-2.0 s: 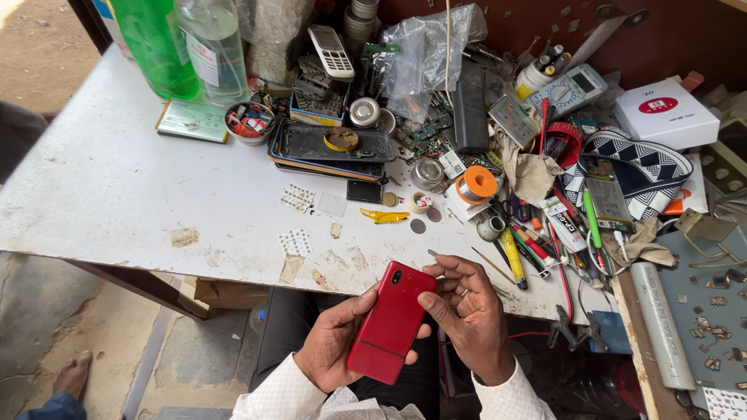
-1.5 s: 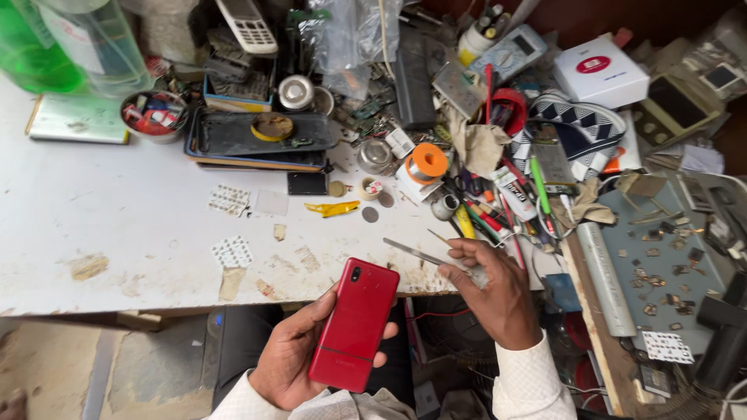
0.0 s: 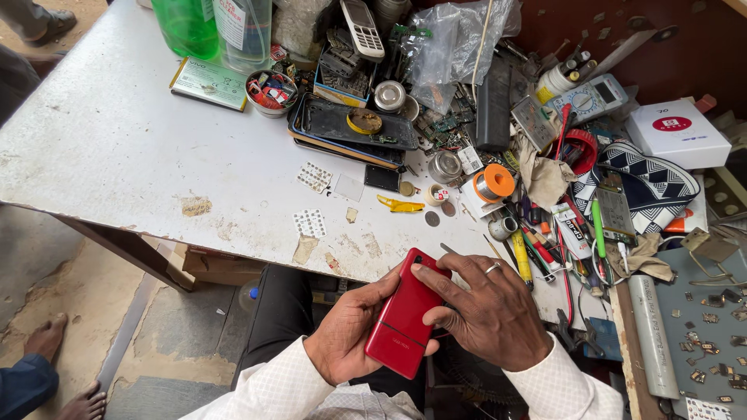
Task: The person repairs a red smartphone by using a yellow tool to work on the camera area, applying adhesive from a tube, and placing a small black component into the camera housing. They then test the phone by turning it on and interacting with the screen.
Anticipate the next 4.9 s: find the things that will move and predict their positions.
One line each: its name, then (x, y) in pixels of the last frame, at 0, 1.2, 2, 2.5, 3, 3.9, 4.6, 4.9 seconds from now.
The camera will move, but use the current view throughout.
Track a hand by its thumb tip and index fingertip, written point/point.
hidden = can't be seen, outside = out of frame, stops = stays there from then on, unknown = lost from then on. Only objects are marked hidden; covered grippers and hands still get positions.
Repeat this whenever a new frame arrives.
red smartphone: (409, 313) (405, 316) (404, 317) (405, 318) (404, 318) (401, 318) (400, 314) (387, 310)
left hand: (388, 270)/(425, 270) (384, 274)/(423, 276) (387, 272)/(429, 275) (387, 274)/(430, 278) (386, 276)/(429, 279) (383, 277)/(420, 273) (381, 274)/(419, 272) (373, 274)/(406, 259)
right hand: (424, 319)/(418, 266) (432, 328)/(417, 271) (443, 310)/(426, 258) (456, 301)/(425, 254) (438, 301)/(428, 252) (457, 300)/(440, 249) (437, 294)/(447, 266) (504, 270)/(517, 266)

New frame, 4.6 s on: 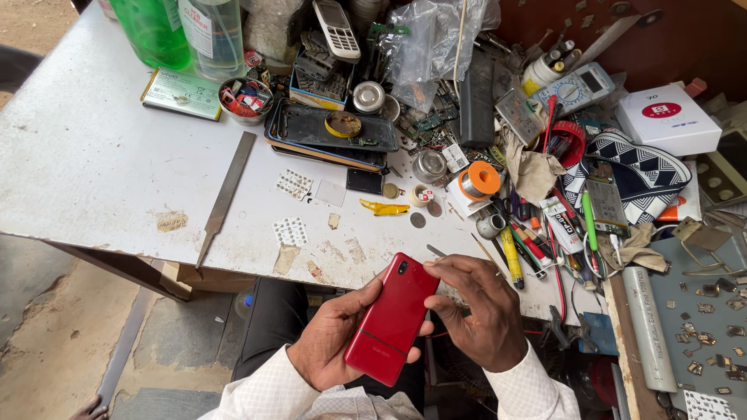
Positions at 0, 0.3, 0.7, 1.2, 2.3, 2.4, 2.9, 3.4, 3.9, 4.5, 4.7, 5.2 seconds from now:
red smartphone: (392, 318) (379, 314) (370, 306) (377, 299) (418, 312) stops
beige cleaning cloth: (532, 173) (532, 173) (517, 174) (567, 150) (499, 198) (498, 199) (498, 200) (499, 199) (499, 199) (517, 195) (532, 200) (556, 218)
left hand: (371, 279)/(411, 274) (363, 279)/(397, 262) (356, 268)/(391, 262) (361, 261)/(402, 248) (404, 268)/(443, 273) (405, 268)/(444, 274) (403, 270)/(437, 272) (401, 269)/(437, 271) (401, 268)/(438, 274) (399, 268)/(443, 275) (396, 270)/(451, 281) (395, 270)/(447, 275)
right hand: (427, 297)/(437, 268) (496, 268)/(510, 264) (529, 181)/(543, 187) (631, 160)/(628, 155) (462, 264)/(439, 258) (463, 265)/(439, 259) (456, 267)/(434, 261) (454, 265)/(435, 260) (450, 266)/(436, 262) (490, 234)/(482, 223) (547, 224)/(549, 211) (579, 210)/(608, 184)

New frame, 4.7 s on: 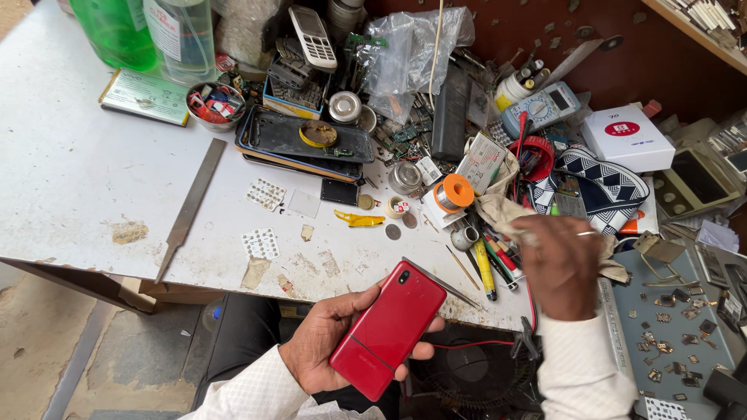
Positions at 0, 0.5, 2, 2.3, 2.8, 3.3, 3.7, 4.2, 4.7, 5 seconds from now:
red smartphone: (389, 330) (388, 326) (375, 231) (385, 220) (371, 211) stops
beige cleaning cloth: (505, 212) (534, 233) stops
left hand: (371, 283)/(426, 293) (370, 283)/(423, 287) (346, 230)/(348, 179) (349, 214)/(377, 204) (328, 198)/(383, 204) (327, 195)/(381, 197) (329, 195)/(375, 190) stops
right hand: (519, 236)/(522, 223) (549, 223)/(577, 198) (374, 301)/(410, 221) (377, 284)/(414, 215) (370, 284)/(414, 215) (426, 253)/(437, 191) (386, 261)/(398, 238) (362, 296)/(361, 247) stops

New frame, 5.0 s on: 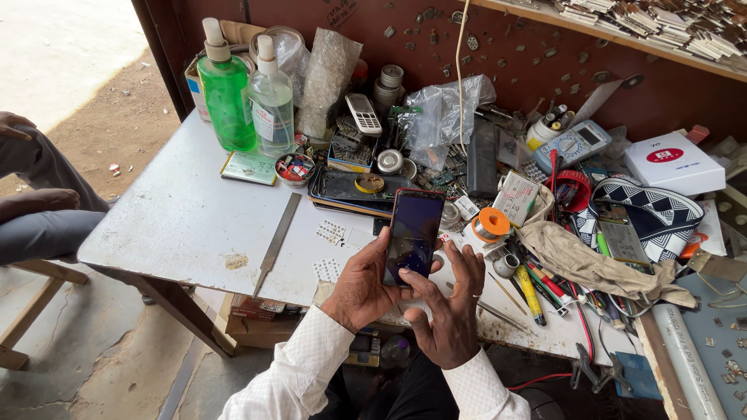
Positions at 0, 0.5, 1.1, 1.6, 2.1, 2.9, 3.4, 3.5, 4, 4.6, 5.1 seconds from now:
red smartphone: (413, 238) (414, 237) (416, 237) (418, 238) (417, 238) (417, 237) (405, 234) (405, 234) (405, 232) (425, 221) (439, 208)
left hand: (381, 227)/(416, 219) (381, 228)/(418, 222) (383, 229)/(423, 229) (384, 229)/(424, 232) (384, 229)/(422, 234) (383, 228)/(423, 227) (374, 224)/(415, 224) (374, 224)/(416, 224) (373, 223)/(414, 221) (387, 210)/(438, 210) (403, 195)/(453, 194)
right hand: (410, 313)/(405, 272) (414, 312)/(407, 273) (415, 309)/(407, 267) (418, 301)/(409, 258) (428, 298)/(421, 250) (446, 286)/(455, 266) (433, 301)/(437, 270) (433, 309)/(432, 271) (453, 308)/(448, 275) (464, 282)/(473, 266) (476, 281)/(473, 256)

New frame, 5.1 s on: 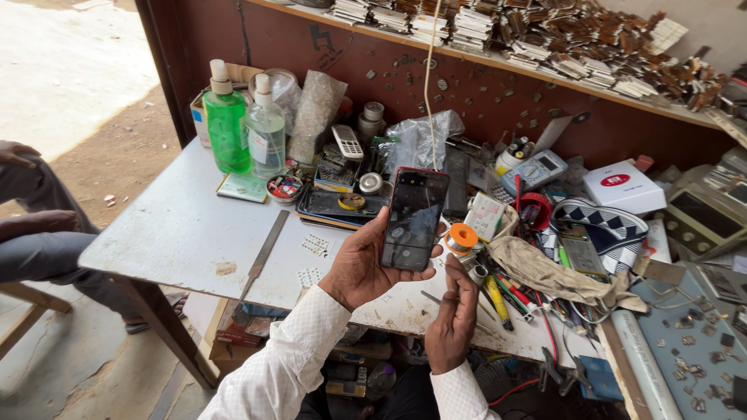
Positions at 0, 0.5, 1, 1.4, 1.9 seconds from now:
red smartphone: (414, 219) (537, 226) (542, 198) (487, 214) (521, 169)
left hand: (382, 208)/(426, 207) (490, 202)/(546, 206) (502, 175)/(560, 190) (451, 193)/(505, 211) (481, 146)/(544, 169)
right hand: (452, 290)/(449, 267) (442, 284)/(442, 267) (536, 282)/(549, 258) (528, 277)/(529, 254) (551, 256)/(549, 227)

